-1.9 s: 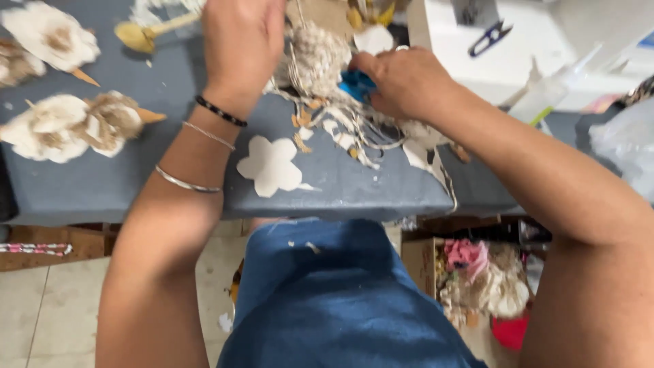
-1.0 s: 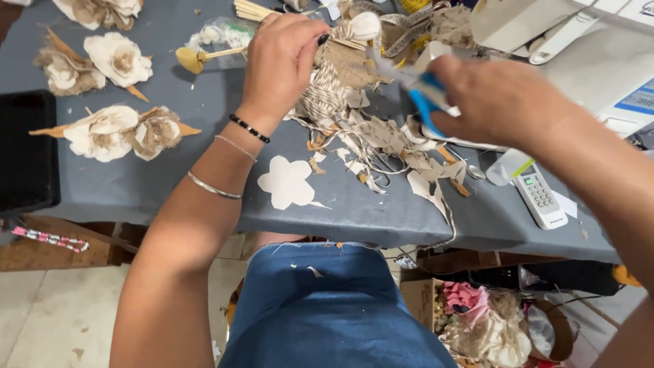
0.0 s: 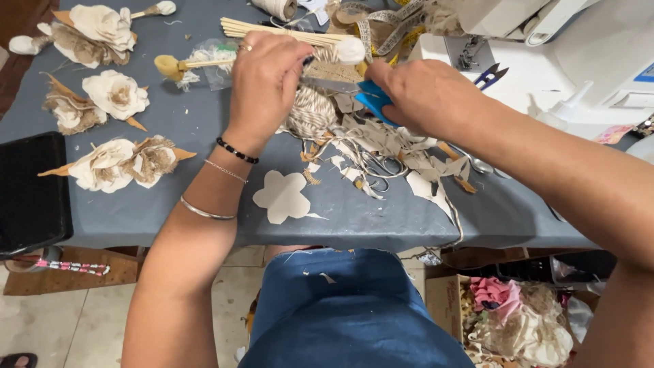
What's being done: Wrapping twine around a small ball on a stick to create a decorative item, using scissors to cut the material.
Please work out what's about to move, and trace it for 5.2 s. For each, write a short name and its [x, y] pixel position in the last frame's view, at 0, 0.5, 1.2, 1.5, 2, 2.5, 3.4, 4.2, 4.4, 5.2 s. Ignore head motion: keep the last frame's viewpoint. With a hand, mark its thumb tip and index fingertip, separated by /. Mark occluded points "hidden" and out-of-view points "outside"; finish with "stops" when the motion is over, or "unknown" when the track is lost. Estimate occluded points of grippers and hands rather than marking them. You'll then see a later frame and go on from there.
wooden stick with white and yellow fabric balls: [261, 59] [260, 55] [279, 70] [288, 76] [289, 76] [308, 51] [287, 80] [279, 94] [280, 93] [175, 124]
blue-handled scissors: [358, 90] [356, 103] [350, 140] [350, 140] [350, 140] [350, 140] [350, 140] [350, 140] [350, 140] [341, 136]
left hand: [301, 55]/[313, 52] [293, 47]/[309, 45] [304, 59]/[317, 50] [314, 65]/[328, 53] [325, 62]/[336, 51] [367, 46]/[375, 39] [349, 82]/[356, 77] [335, 88]/[344, 84] [339, 86]/[343, 88] [244, 128]/[263, 116]
right hand: [388, 108]/[385, 83] [380, 117]/[376, 96] [335, 79]/[328, 74] [330, 69]/[330, 77] [343, 70]/[342, 70] [390, 63]/[406, 36] [381, 92]/[381, 67] [376, 93]/[375, 69] [379, 94]/[377, 69] [385, 120]/[353, 108]

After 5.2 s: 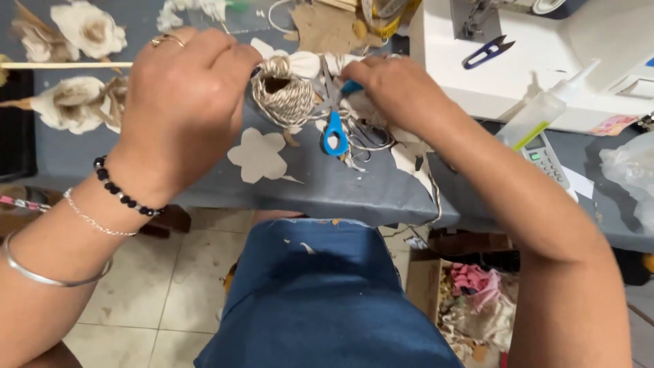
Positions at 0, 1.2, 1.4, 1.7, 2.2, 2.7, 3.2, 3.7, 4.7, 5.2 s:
wooden stick with white and yellow fabric balls: [148, 65] [105, 113] [115, 101] [124, 94] [181, 107] [311, 110] [321, 77] [263, 174] [268, 285] [218, 245]
blue-handled scissors: [333, 105] hidden hidden [436, 133] [455, 52] [432, 108] [421, 189] [435, 248] [349, 234] [377, 225]
left hand: [224, 80]/[245, 69] [164, 96]/[186, 97] [178, 89]/[198, 88] [199, 86]/[217, 85] [259, 118]/[276, 117] [358, 132]/[370, 144] [366, 87]/[377, 87] [310, 173]/[325, 170] [282, 286]/[302, 283] [240, 240]/[254, 233]

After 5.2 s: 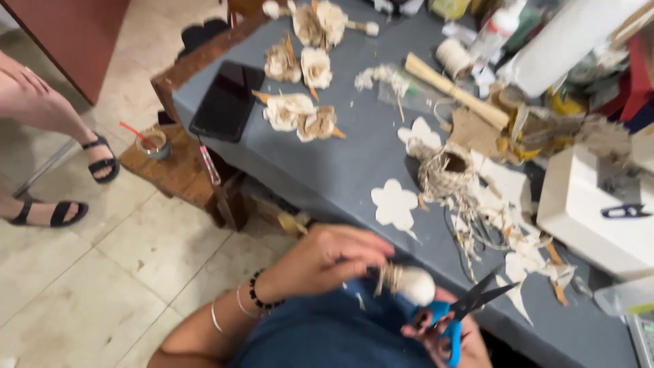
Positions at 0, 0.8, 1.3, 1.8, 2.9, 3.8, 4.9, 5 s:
wooden stick with white and yellow fabric balls: [353, 258] [373, 184] [380, 182] [383, 182] [226, 231] [194, 230] [207, 227] [208, 229]
blue-handled scissors: [458, 311] [493, 270] [508, 269] [519, 274] [445, 228] [427, 217] stops
tan burlap flower with orange leaf: [317, 123] [317, 123] [317, 123] [317, 123] [317, 123] [306, 121] [333, 124] [333, 124]
left hand: [373, 262]/[386, 263] [414, 193]/[431, 194] [447, 214]/[450, 207] [448, 212]/[444, 212] [250, 226]/[259, 219] [214, 229]/[223, 226] [226, 226]/[235, 223] [227, 226]/[235, 223]
right hand: [437, 345]/[431, 296] [506, 292]/[528, 267] [526, 290]/[543, 261] [544, 294]/[553, 267] [471, 253]/[467, 224] [327, 116]/[319, 101] [327, 101]/[339, 93] [308, 100]/[303, 84]

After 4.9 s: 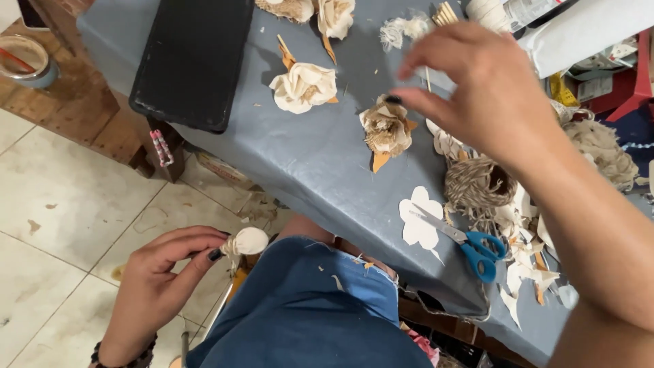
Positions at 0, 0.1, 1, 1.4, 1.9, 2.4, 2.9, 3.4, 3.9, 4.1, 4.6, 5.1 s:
cream ruffled fabric flower: [304, 87] [304, 87] [408, 56] [421, 60] [385, 82] [381, 90] stops
white fabric flower with tan center: [335, 15] [335, 15] [335, 15] [335, 15] [335, 15] [335, 15] [373, 15] outside outside [344, 2] [333, 7] [338, 18]
right hand: [386, 96]/[404, 84] [354, 87]/[353, 61] [441, 51]/[445, 52] [450, 59]/[453, 63] [415, 76]/[418, 85] [421, 45]/[420, 51] [394, 10]/[360, 13] outside/[380, 6] outside [361, 0]/[371, 16] outside/[367, 12] outside

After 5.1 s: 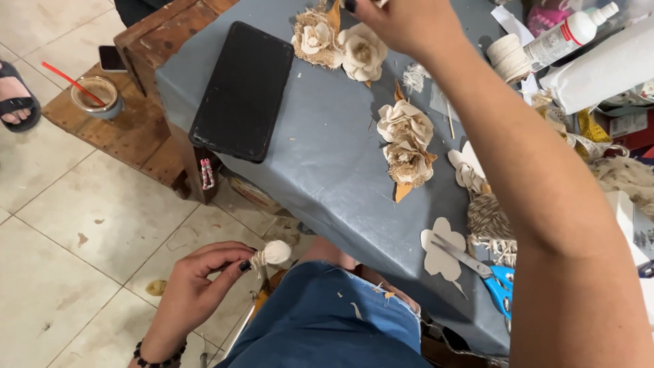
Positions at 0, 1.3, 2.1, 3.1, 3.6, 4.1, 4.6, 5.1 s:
wooden stick with white and yellow fabric balls: [218, 270] [217, 273] [224, 282] outside outside outside outside [513, 274]
left hand: [244, 263]/[255, 257] [245, 268]/[255, 261] [253, 279]/[263, 272] outside outside outside outside [577, 297]/[574, 281]
right hand: [357, 3]/[369, 13] [349, 32]/[364, 29] [460, 45]/[467, 32] outside outside outside outside outside

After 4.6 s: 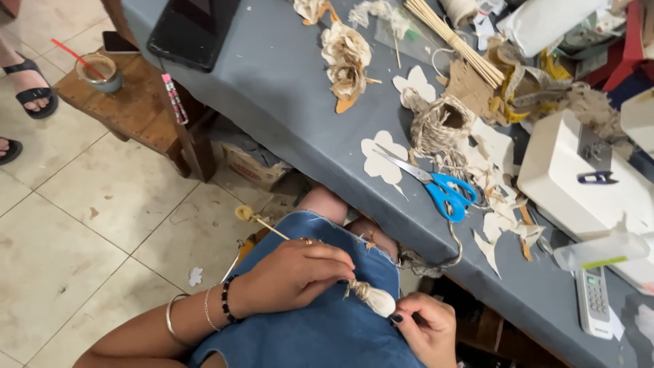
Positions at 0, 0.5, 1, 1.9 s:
wooden stick with white and yellow fabric balls: [312, 258] [381, 103] [498, 53] [471, 45]
left hand: [342, 275]/[353, 276] [433, 116]/[441, 114] [530, 65]/[548, 60] [513, 68]/[539, 65]
right hand: [395, 309]/[395, 312] [514, 250]/[513, 250] [558, 97]/[593, 74] [528, 103]/[574, 71]

